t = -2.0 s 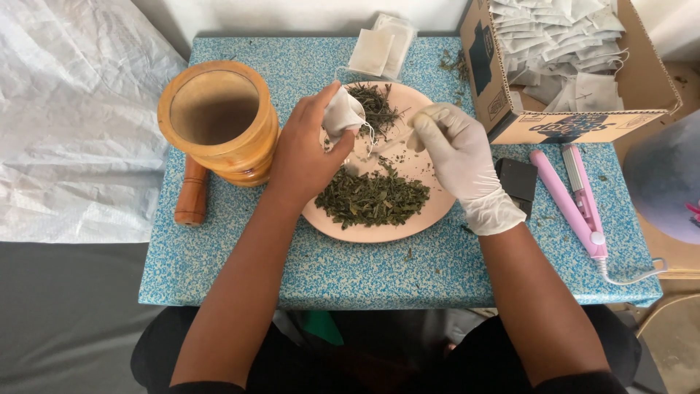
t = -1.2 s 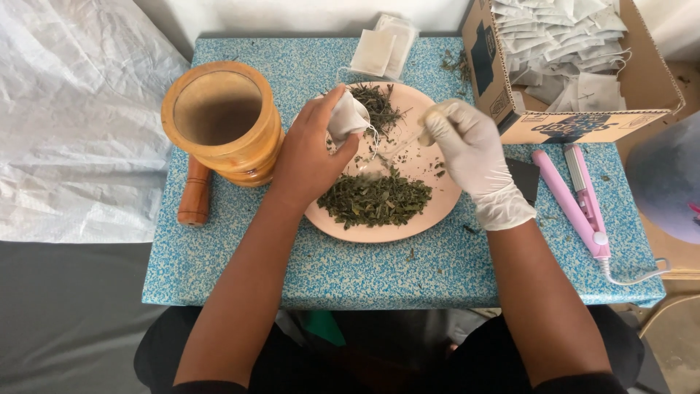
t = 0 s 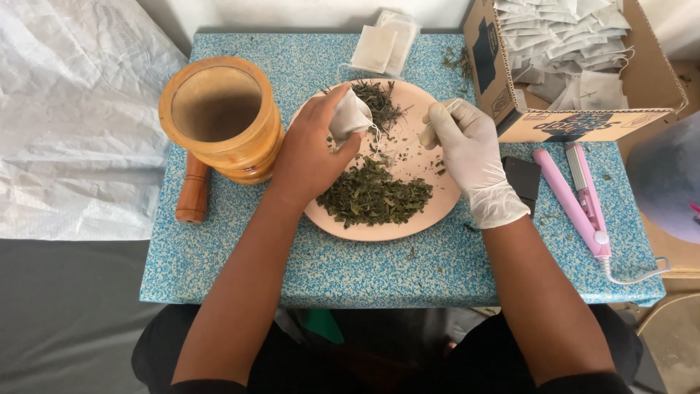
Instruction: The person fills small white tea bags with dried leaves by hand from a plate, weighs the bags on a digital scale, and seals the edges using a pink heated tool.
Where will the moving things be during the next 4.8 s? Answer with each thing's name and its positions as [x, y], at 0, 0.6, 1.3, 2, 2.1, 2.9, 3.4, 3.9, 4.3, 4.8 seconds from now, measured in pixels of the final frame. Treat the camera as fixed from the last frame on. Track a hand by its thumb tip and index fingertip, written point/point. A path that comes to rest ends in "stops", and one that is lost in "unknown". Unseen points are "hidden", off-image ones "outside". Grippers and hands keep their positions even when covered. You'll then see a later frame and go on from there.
white drawstring tea bag: [350, 115] [349, 114] [349, 115] [350, 118] [350, 118] [351, 121] [360, 129] [375, 138] [370, 135] [363, 131]
clear plastic spoon: [409, 146] [410, 144] [402, 145] [399, 147] [399, 147] [426, 118] [429, 109] [411, 130] [415, 127] [430, 110]
left hand: [360, 132]/[346, 83] [357, 132]/[345, 81] [358, 132]/[345, 81] [360, 134]/[347, 83] [359, 134]/[346, 83] [357, 138]/[349, 89] [364, 147]/[364, 97] [374, 157]/[380, 113] [370, 154]/[376, 110] [368, 149]/[367, 100]
right hand: [430, 105]/[423, 123] [440, 102]/[428, 119] [423, 115]/[417, 127] [417, 116]/[411, 132] [418, 112]/[412, 129] [475, 85]/[460, 98] [484, 80]/[467, 93] [445, 103]/[434, 114] [462, 102]/[449, 106] [498, 93]/[476, 96]

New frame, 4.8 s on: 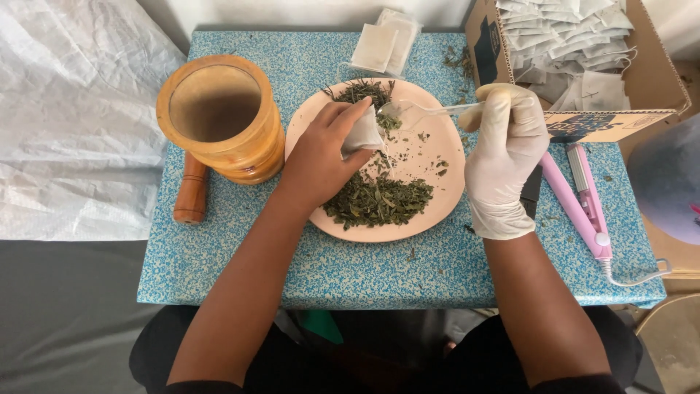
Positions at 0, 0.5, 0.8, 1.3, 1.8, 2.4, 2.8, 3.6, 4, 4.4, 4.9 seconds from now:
white drawstring tea bag: [364, 131] [374, 129] [365, 123] [350, 112] [345, 111] [342, 107] [345, 106] [343, 106] [360, 114] [387, 117] [390, 112]
clear plastic spoon: [433, 111] [406, 131] [400, 126] [425, 107] [370, 179] [359, 174] [381, 185] [402, 131] [396, 158] stops
left hand: [369, 149]/[369, 100] [375, 143]/[376, 97] [366, 135]/[366, 89] [350, 125]/[347, 77] [352, 122]/[342, 78] [352, 121]/[337, 72] [355, 123]/[340, 74] [339, 108]/[345, 98] [352, 114]/[348, 94] [370, 134]/[363, 108] [383, 140]/[387, 122]
right hand: [502, 94]/[480, 97] [426, 128]/[420, 121] [423, 125]/[416, 122] [488, 100]/[470, 101] [395, 143]/[385, 161] [379, 151]/[373, 154] [396, 156]/[391, 162] [420, 119]/[418, 124] [406, 145]/[413, 139] [393, 137]/[417, 123] [387, 138]/[397, 127]

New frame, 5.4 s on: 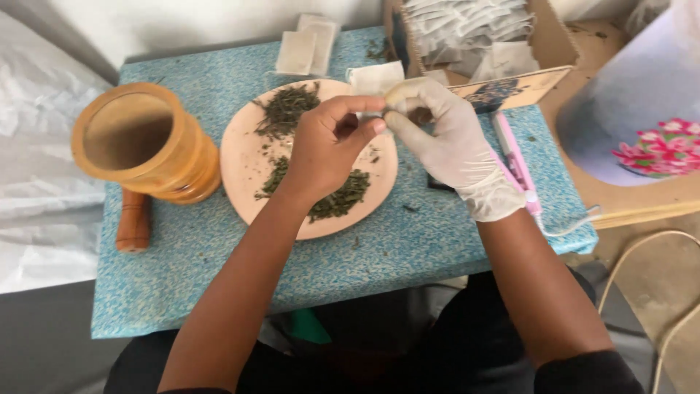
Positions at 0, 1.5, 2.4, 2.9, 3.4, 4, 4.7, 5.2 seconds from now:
white drawstring tea bag: [377, 85] [455, 120] [465, 126] [469, 126] [471, 127] [470, 126] [470, 125] [429, 82]
left hand: [383, 118]/[385, 99] [443, 139]/[458, 119] [447, 147]/[465, 120] [450, 145]/[467, 121] [443, 142]/[451, 114] [446, 139]/[453, 123] [445, 138]/[452, 122] [400, 106]/[405, 85]
right hand: [383, 117]/[384, 104] [462, 163]/[459, 145] [482, 146]/[482, 133] [479, 146]/[481, 133] [481, 143]/[483, 134] [481, 144]/[484, 135] [484, 144]/[484, 133] [492, 136]/[492, 126]

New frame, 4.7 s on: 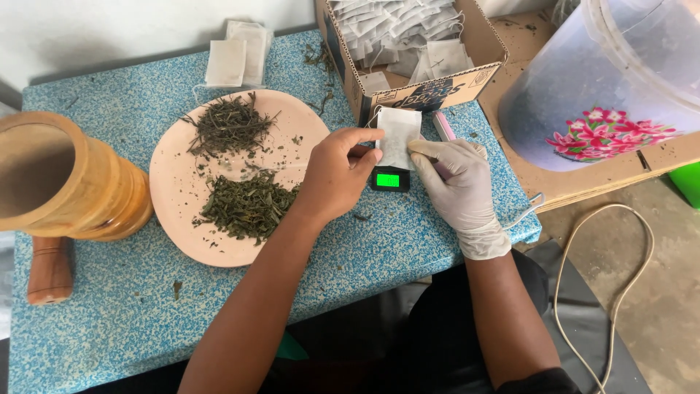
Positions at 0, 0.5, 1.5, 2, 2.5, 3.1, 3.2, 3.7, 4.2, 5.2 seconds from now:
white drawstring tea bag: [398, 136] [350, 98] [389, 145] stops
left hand: [375, 151]/[381, 134] [323, 124]/[327, 102] [364, 164]/[383, 150] [356, 151]/[384, 127] [361, 158]/[391, 132] [363, 160]/[391, 135] [363, 160]/[391, 135] [366, 164]/[392, 140] [374, 169]/[395, 154] [376, 169]/[394, 156]
right hand: [413, 154]/[412, 144] [418, 147]/[416, 137] [408, 161]/[401, 152] [425, 145]/[413, 135] [423, 146]/[412, 136] [423, 147]/[412, 136] [422, 147]/[411, 136] [417, 150]/[409, 138] [415, 153]/[409, 143] [411, 157]/[406, 145]

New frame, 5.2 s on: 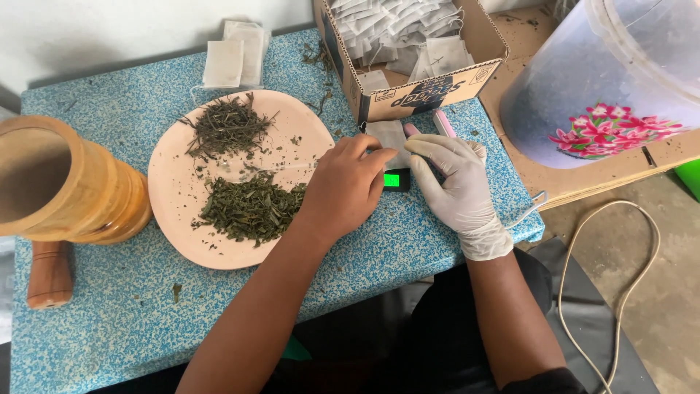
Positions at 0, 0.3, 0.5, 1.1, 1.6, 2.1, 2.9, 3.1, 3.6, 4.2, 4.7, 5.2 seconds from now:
white drawstring tea bag: [389, 142] [389, 142] [389, 142] [389, 142] [389, 142] [386, 141] [227, 134] [218, 150] [203, 167] [195, 168] [213, 176] [224, 178]
clear plastic spoon: [280, 167] [280, 167] [280, 167] [280, 167] [280, 167] hidden hidden hidden [270, 170] [246, 139] [236, 166] [238, 169]
left hand: [376, 169]/[394, 155] [378, 169]/[394, 157] [378, 168]/[394, 156] [373, 178]/[389, 161] [375, 178]/[391, 165] [366, 158]/[372, 139] [223, 138]/[217, 148] [215, 157]/[200, 162] [218, 173]/[200, 151] [205, 164]/[205, 134] [227, 178]/[221, 145] [233, 192]/[225, 148]
right hand: [411, 156]/[406, 144] [409, 159]/[405, 145] [408, 158]/[404, 144] [407, 159]/[404, 145] [403, 163]/[401, 144] [400, 161]/[397, 157] [266, 136]/[260, 123] [271, 170]/[269, 159] [283, 167]/[281, 160] [278, 136]/[270, 135] [265, 161]/[256, 160] [263, 160]/[256, 165]

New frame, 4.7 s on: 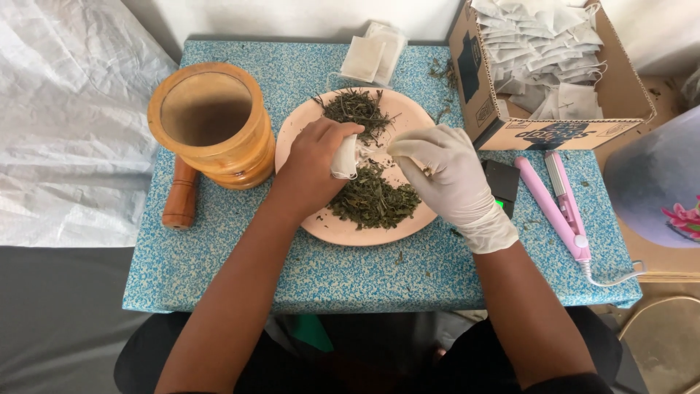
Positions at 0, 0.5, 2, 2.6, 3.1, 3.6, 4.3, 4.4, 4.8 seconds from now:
white drawstring tea bag: [345, 155] [352, 160] [333, 125] [339, 136] [343, 141] stops
clear plastic spoon: [377, 152] [377, 156] [381, 132] [419, 136] [412, 148] [411, 143] [400, 150] [395, 152] [407, 144]
left hand: [354, 161]/[361, 130] [352, 174]/[363, 133] [357, 145]/[328, 96] [361, 156]/[339, 110] [361, 160]/[346, 116] stops
right hand: [398, 154]/[393, 152] [396, 154]/[389, 156] [392, 132]/[394, 121] [443, 110]/[445, 107] [427, 125]/[430, 122] [439, 119]/[441, 122] [415, 128]/[420, 129] [411, 132]/[416, 134] [429, 120]/[432, 127]

